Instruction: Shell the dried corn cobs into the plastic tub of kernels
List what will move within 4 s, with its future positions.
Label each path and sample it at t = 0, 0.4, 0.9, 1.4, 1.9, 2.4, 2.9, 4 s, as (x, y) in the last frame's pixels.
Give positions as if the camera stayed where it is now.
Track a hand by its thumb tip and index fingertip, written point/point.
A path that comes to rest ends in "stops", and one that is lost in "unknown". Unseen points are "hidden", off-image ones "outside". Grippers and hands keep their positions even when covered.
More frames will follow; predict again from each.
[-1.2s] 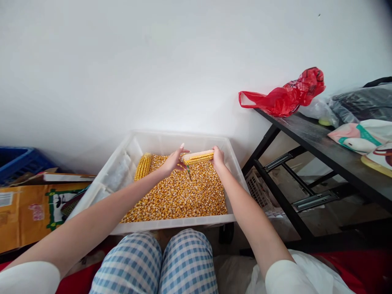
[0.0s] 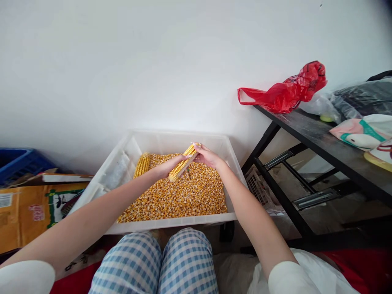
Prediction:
partly shelled corn cob: (183, 163) (184, 161) (184, 162) (183, 161) (183, 160) (184, 160) (185, 160) (180, 155)
left hand: (188, 155)/(189, 165) (188, 152)/(190, 164) (186, 149)/(190, 163) (184, 148)/(189, 163) (184, 148)/(189, 162) (186, 148)/(190, 161) (186, 149)/(194, 158) unknown
right hand: (195, 147)/(192, 146) (192, 148)/(191, 141) (191, 149)/(191, 145) (190, 153)/(190, 143) (188, 156)/(191, 141) (187, 158)/(196, 137) (186, 158)/(198, 137) (179, 151)/(178, 146)

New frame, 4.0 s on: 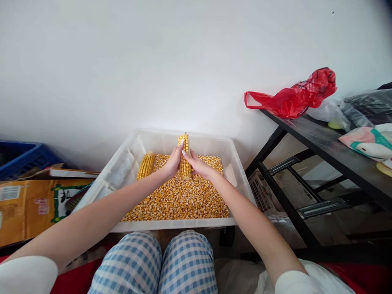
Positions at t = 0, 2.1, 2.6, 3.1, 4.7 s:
right hand: (185, 152)/(184, 147) (198, 146)/(191, 154) (197, 149)/(190, 155) (199, 150)/(190, 157) (198, 150)/(189, 152)

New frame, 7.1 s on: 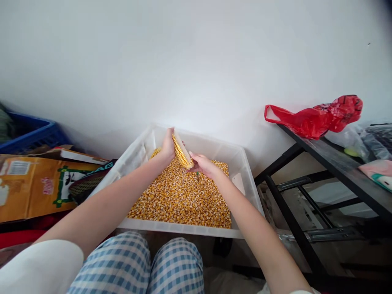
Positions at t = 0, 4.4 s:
partly shelled corn cob: (182, 152) (189, 159)
left hand: (173, 127)/(181, 136) (184, 136)/(188, 143)
right hand: (189, 155)/(183, 159) (196, 149)/(187, 156)

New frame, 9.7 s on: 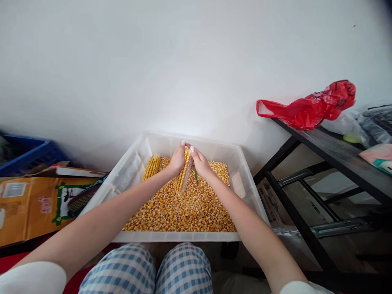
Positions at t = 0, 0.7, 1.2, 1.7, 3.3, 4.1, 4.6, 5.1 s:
right hand: (193, 149)/(185, 145) (185, 154)/(185, 148) (187, 155)/(186, 148) (182, 156)/(184, 147) (183, 154)/(190, 141) (176, 166)/(192, 145) (178, 165)/(193, 145) (174, 165)/(186, 145)

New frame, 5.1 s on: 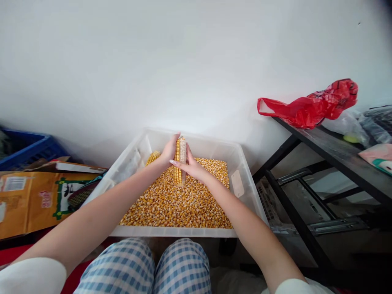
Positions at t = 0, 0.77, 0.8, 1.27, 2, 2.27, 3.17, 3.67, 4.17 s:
left hand: (181, 134)/(184, 144) (187, 142)/(190, 147) (186, 141)/(190, 147) (189, 144)/(188, 147) (189, 145)/(188, 146) (187, 144)/(188, 149) stops
right hand: (174, 162)/(186, 142) (174, 164)/(187, 144) (174, 164)/(187, 144) (169, 170)/(187, 146) (170, 173)/(187, 146) (171, 175)/(183, 145) (169, 180)/(186, 147) stops

